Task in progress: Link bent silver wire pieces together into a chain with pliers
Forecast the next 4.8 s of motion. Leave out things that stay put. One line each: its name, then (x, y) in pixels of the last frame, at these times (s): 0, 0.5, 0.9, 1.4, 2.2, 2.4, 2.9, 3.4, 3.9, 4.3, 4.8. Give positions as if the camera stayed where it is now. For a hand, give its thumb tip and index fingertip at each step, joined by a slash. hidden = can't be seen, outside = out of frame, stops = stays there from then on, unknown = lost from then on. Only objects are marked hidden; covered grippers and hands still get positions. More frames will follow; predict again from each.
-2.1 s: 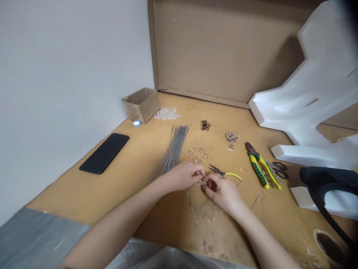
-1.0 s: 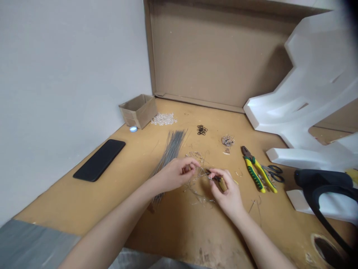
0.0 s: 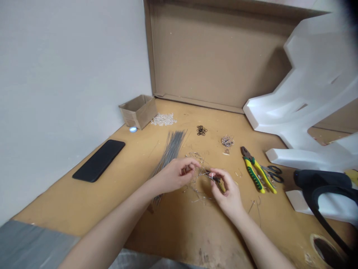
silver wire chain: (200, 185) (203, 184) (203, 184) (202, 188) (204, 191) (204, 192) (202, 195) (201, 195) (201, 197) stops
left hand: (195, 174)/(201, 170) (196, 173)/(201, 169) (196, 172)/(201, 168) (198, 176)/(203, 171) (204, 181)/(209, 183) (205, 181)/(210, 181) (204, 181)/(201, 183) (203, 181)/(199, 184) (202, 181)/(200, 183) stops
right hand: (213, 182)/(211, 171) (213, 178)/(212, 170) (212, 178)/(212, 171) (211, 179)/(212, 171) (211, 182)/(211, 174) (211, 183)/(211, 175) (210, 185)/(210, 175) (209, 185)/(208, 174) stops

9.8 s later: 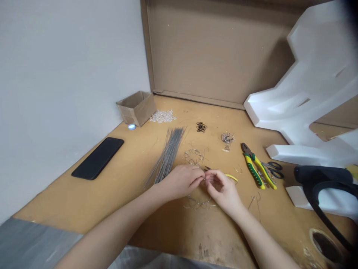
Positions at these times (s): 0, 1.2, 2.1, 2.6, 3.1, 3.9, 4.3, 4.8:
yellow needle-nose pliers: (219, 174) (226, 176) (222, 178) (221, 182) (221, 182) (222, 183) stops
left hand: (201, 178)/(203, 180) (196, 175)/(194, 179) (198, 174)/(195, 179) (196, 176)/(196, 180) stops
right hand: (208, 182)/(205, 176) (232, 185)/(228, 173) (227, 185)/(228, 180) (227, 188)/(230, 187) (227, 188)/(231, 188) (229, 189)/(231, 189) (230, 189)/(232, 190) (230, 190)/(233, 191)

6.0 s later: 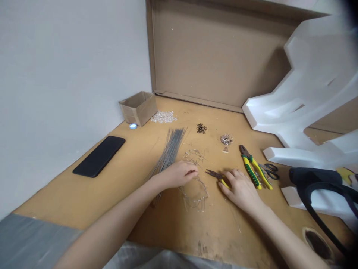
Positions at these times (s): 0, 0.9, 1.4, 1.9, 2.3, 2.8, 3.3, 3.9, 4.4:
left hand: (197, 173)/(196, 178) (189, 171)/(194, 176) (194, 169)/(196, 171) (190, 181)/(185, 179) (191, 177)/(187, 179) (190, 177)/(183, 181) (189, 178)/(183, 182) (187, 178)/(183, 181) (195, 174)/(188, 176)
right hand: (223, 182)/(223, 176) (201, 178)/(200, 180) (199, 181)/(197, 177) (201, 178)/(198, 177) (201, 177)/(198, 176) (203, 191)/(201, 192) (198, 197)/(198, 200) (205, 181)/(206, 187) (204, 180)/(204, 185)

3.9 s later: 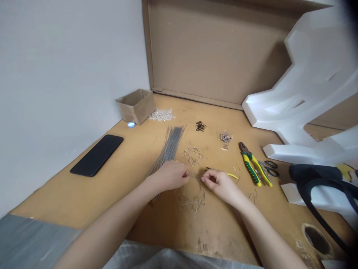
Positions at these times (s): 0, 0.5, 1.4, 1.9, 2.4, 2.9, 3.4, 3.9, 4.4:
left hand: (187, 176)/(182, 179) (194, 172)/(187, 174) (194, 175)/(190, 178) (191, 178)/(187, 180) (189, 178)/(187, 182) (189, 177)/(183, 181) (193, 172)/(185, 178) (194, 178)/(191, 181) (189, 179)/(182, 184)
right hand: (204, 179)/(205, 184) (204, 178)/(203, 183) (208, 180)/(215, 189) (206, 193)/(210, 198) (210, 190)/(208, 195) (209, 187)/(205, 189) (215, 186)/(218, 193) (208, 182)/(213, 189) (205, 183)/(210, 188)

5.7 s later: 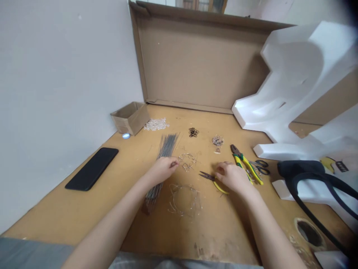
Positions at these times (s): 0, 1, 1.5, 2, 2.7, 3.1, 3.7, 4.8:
yellow needle-nose pliers: (213, 179) (215, 181) (217, 173) (219, 168) (211, 173) (209, 172) (207, 178) hidden
bent silver wire piece: (180, 163) hidden hidden (157, 147) (188, 168) (186, 167) (190, 179) (195, 172)
left hand: (178, 166)/(179, 169) (142, 151)/(144, 152) (146, 153)/(147, 153) (154, 151)/(155, 151) (188, 174)/(186, 173) (180, 168)/(181, 170) (189, 179)/(190, 182) (192, 173)/(192, 176)
right hand: (218, 173)/(217, 171) (221, 185)/(216, 175) (218, 177)/(218, 169) (222, 165)/(217, 169) (210, 172)/(205, 175) (211, 171)/(209, 178) (209, 173)/(204, 169) (200, 173)/(202, 176)

